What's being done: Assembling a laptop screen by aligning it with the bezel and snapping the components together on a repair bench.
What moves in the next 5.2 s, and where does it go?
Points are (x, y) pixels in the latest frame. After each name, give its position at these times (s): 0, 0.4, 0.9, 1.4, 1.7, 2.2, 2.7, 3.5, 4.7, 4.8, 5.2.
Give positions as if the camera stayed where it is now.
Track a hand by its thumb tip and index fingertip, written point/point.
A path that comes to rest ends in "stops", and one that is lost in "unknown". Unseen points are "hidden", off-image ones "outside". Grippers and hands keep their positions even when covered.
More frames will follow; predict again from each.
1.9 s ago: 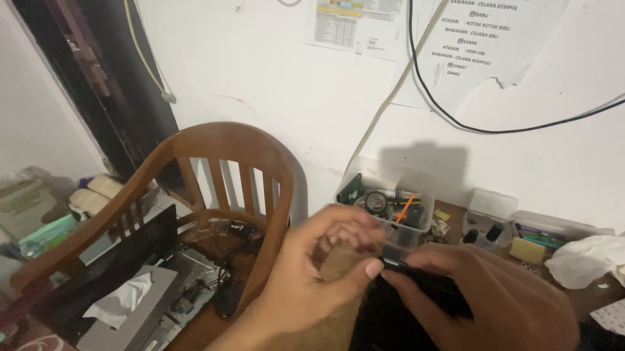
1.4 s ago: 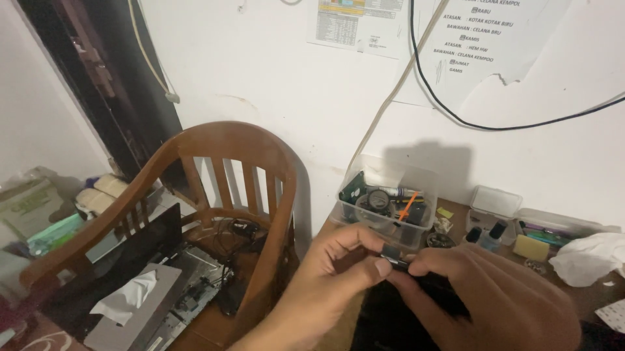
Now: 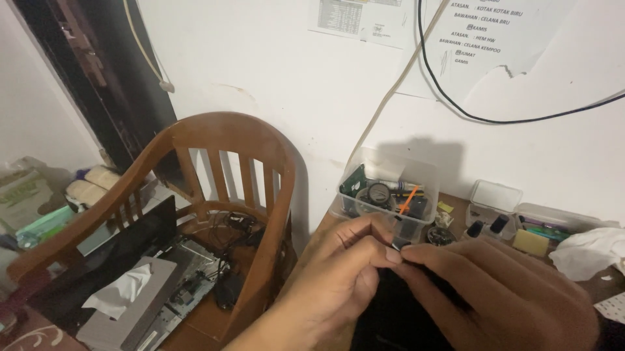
black laptop with screen and bezel: (405, 320) (402, 319) (400, 315) (406, 319) (406, 321) (406, 314) (401, 306) (411, 311) (438, 327) (439, 330) (443, 346)
left hand: (394, 257)/(388, 248) (389, 260)/(390, 246) (378, 268)/(386, 228) (392, 265)/(395, 247) (391, 268)/(386, 233) (394, 252)/(392, 245) (401, 244)/(396, 237) (394, 240)/(406, 210) (405, 261)/(385, 276) (392, 255)/(406, 261) (415, 244)/(381, 275)
right hand: (403, 244)/(411, 247) (408, 241)/(405, 235) (407, 251)/(409, 241) (410, 248)/(413, 236) (406, 252)/(417, 236) (407, 246)/(415, 236) (407, 237)/(409, 239) (428, 262)/(438, 225) (427, 271)/(435, 243) (427, 272)/(434, 246) (426, 279)/(431, 253)

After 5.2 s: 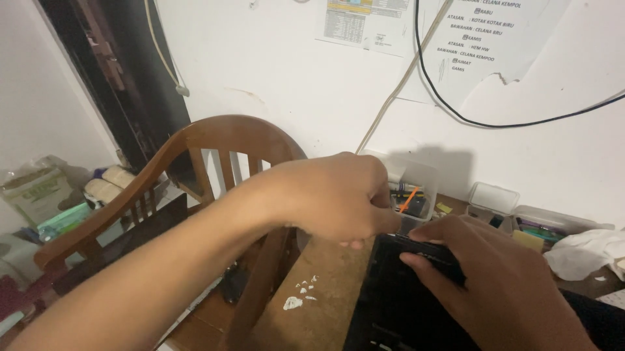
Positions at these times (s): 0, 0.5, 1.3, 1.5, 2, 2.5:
black laptop with screen and bezel: (420, 314) (423, 316) (403, 300) (408, 303) (393, 297) (393, 293)
left hand: (394, 221)/(365, 248) (392, 241)/(396, 237) (376, 226)/(389, 223) (375, 221)/(386, 226) (377, 226)/(377, 234) (378, 225)/(387, 224)
right hand: (412, 262)/(417, 239) (410, 258)/(423, 235) (410, 245)/(411, 230) (412, 248)/(416, 230) (416, 252)/(392, 228) (408, 241)/(396, 230)

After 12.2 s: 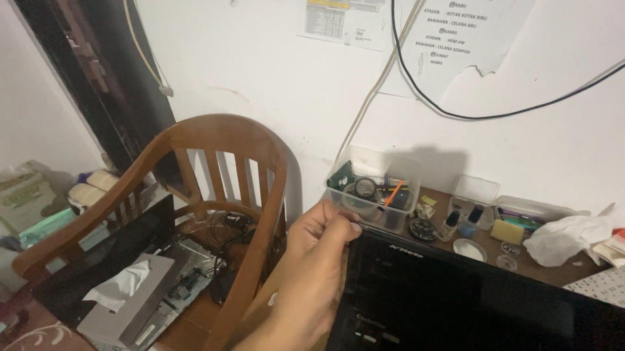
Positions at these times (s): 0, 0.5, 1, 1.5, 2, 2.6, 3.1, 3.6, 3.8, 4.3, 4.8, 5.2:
black laptop with screen and bezel: (459, 312) (463, 310) (497, 341) outside outside (464, 345) (451, 338) (455, 336) (457, 338) (458, 337) (459, 322) (450, 320)
left hand: (357, 228)/(347, 235) (345, 242)/(352, 236) (351, 200)/(390, 198) (360, 207)/(405, 218) (352, 205)/(408, 224) (386, 298)/(390, 242) (374, 286)/(376, 244) (367, 280)/(359, 256) (362, 281)/(353, 253) (362, 278)/(348, 264) (353, 252)/(335, 253) (339, 269)/(336, 265)

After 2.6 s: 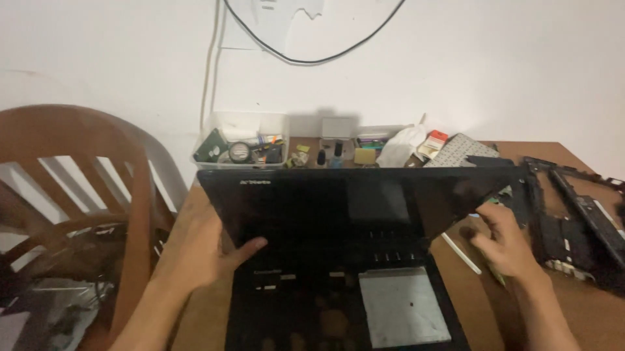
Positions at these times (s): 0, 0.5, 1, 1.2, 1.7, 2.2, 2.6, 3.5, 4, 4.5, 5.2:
black laptop with screen and bezel: (340, 249) (329, 248) (332, 245) (333, 246) (335, 245) (335, 234) (330, 235) (334, 244) (331, 245) (338, 241) (337, 236)
left hand: (264, 237)/(255, 186) (255, 233)/(246, 193) (249, 230)/(235, 211) (247, 233)/(229, 210) (245, 231)/(228, 222) (233, 210)/(215, 217) (229, 232)/(224, 229) (220, 215)/(228, 215) (213, 219)/(237, 207) (224, 210)/(242, 205) (228, 198)/(244, 213)
right hand: (468, 227)/(452, 206) (460, 220)/(454, 203) (465, 215)/(474, 192) (470, 216)/(482, 203) (474, 209)/(476, 212) (442, 226)/(440, 222) (428, 239)/(426, 234) (443, 244)/(439, 227) (428, 235)/(423, 227) (425, 227)/(419, 226) (419, 220)/(418, 211)

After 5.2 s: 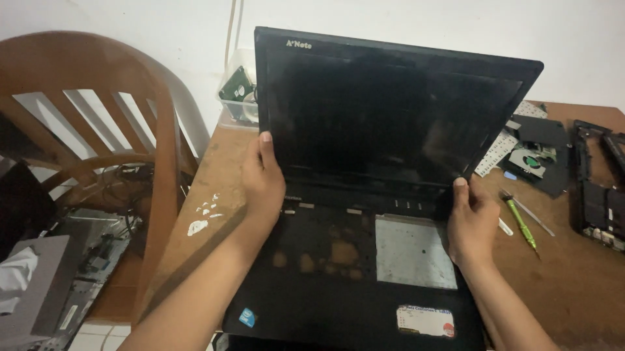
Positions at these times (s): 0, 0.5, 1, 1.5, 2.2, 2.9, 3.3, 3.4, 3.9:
black laptop with screen and bezel: (369, 185) (369, 188) (358, 183) (356, 178) (355, 181) (364, 182) (370, 178) stops
left hand: (259, 136)/(274, 155) (259, 128)/(270, 139) (269, 171)/(275, 159) (269, 180)/(275, 170) (267, 182)/(273, 166) (277, 171)/(277, 173) (264, 172)/(274, 173) (265, 172)/(275, 172) (265, 171)/(275, 166)
right hand: (459, 175)/(458, 166) (461, 174)/(462, 170) (491, 173)/(482, 167) (472, 184)/(466, 176) (483, 184)/(486, 155) (449, 201)/(463, 208) (455, 197)/(469, 211) (454, 197)/(471, 214) (452, 201)/(461, 213)

